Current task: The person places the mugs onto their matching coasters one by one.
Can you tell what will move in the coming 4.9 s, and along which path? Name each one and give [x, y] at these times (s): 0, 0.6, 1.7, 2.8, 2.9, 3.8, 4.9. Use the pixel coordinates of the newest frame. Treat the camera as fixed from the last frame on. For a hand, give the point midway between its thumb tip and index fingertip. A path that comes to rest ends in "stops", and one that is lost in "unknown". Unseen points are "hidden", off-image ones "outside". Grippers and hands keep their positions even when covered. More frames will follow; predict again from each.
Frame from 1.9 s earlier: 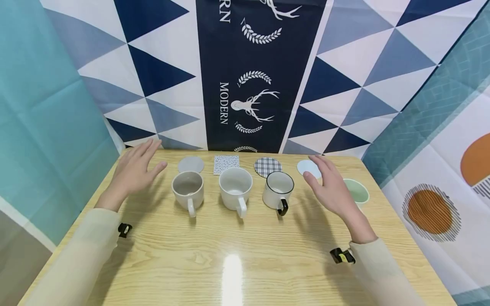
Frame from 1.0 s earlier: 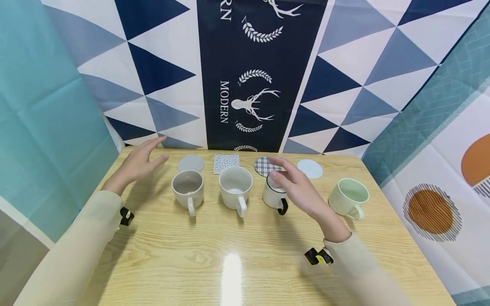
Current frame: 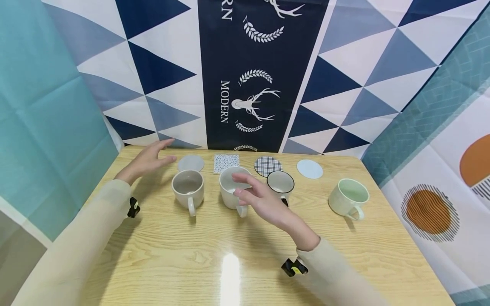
left hand: [182, 148] [184, 151] [189, 157] [190, 162] stops
right hand: [242, 183] [227, 191] [214, 203] [211, 206] [211, 206] [205, 208] [195, 207]

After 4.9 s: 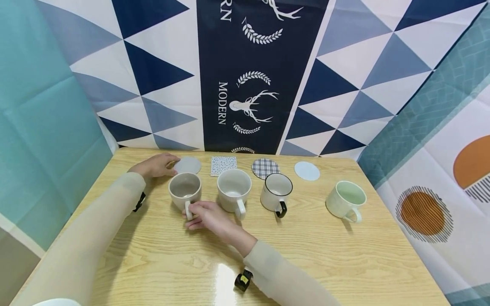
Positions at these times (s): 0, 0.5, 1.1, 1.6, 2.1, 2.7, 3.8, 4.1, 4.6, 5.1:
gray-beige ceramic mug: [185, 192] [185, 192] [185, 192] [185, 191] [184, 186] [187, 170] [189, 158] [188, 156] stops
right hand: [193, 210] [190, 210] [190, 210] [191, 209] [191, 202] [192, 182] [192, 168] [191, 166] stops

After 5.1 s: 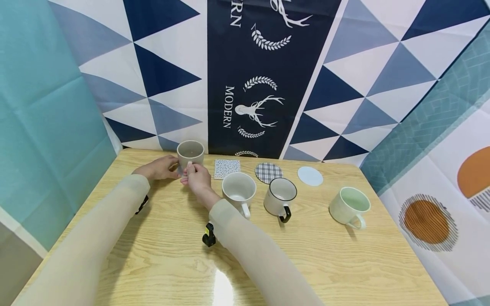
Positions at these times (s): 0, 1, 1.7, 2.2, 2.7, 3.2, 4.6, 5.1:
left hand: [189, 167] [188, 167] [188, 167] [190, 168] [182, 159] [180, 151] [227, 163] [230, 166]
right hand: [194, 167] [192, 166] [192, 168] [198, 168] [205, 163] [234, 157] [281, 178] [282, 184]

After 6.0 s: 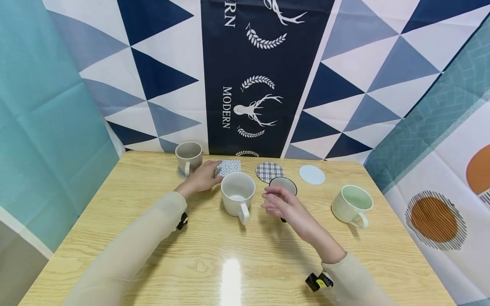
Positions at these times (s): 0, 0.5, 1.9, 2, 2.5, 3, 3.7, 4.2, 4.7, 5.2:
right hand: [275, 192] [272, 195] [271, 202] [270, 203] [267, 206] [263, 208] [256, 210] [249, 213] stops

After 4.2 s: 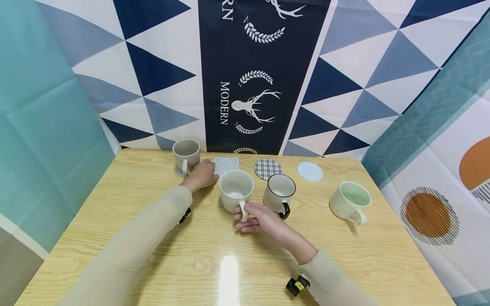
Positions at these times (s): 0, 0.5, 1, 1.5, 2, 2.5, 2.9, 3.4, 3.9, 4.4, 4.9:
large all-white mug: [237, 191] [236, 191] [236, 191] [236, 191] [236, 187] [239, 172] [237, 162] [234, 153] [232, 152] stops
right hand: [247, 209] [247, 210] [247, 210] [247, 211] [249, 206] [250, 189] [246, 177] [241, 166] [239, 164] stops

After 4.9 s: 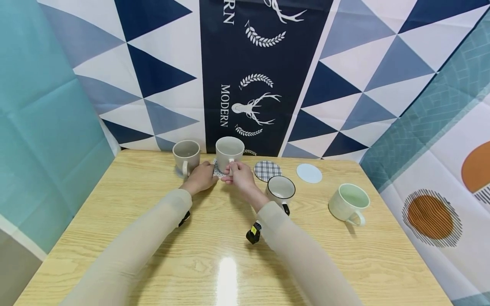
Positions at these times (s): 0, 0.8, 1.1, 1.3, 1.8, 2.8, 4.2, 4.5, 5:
left hand: [223, 173] [223, 173] [223, 173] [223, 173] [223, 173] [225, 170] [266, 177] [269, 172] [268, 171]
right hand: [237, 165] [235, 165] [234, 166] [234, 166] [235, 168] [283, 169] [314, 187] [316, 191] [316, 193]

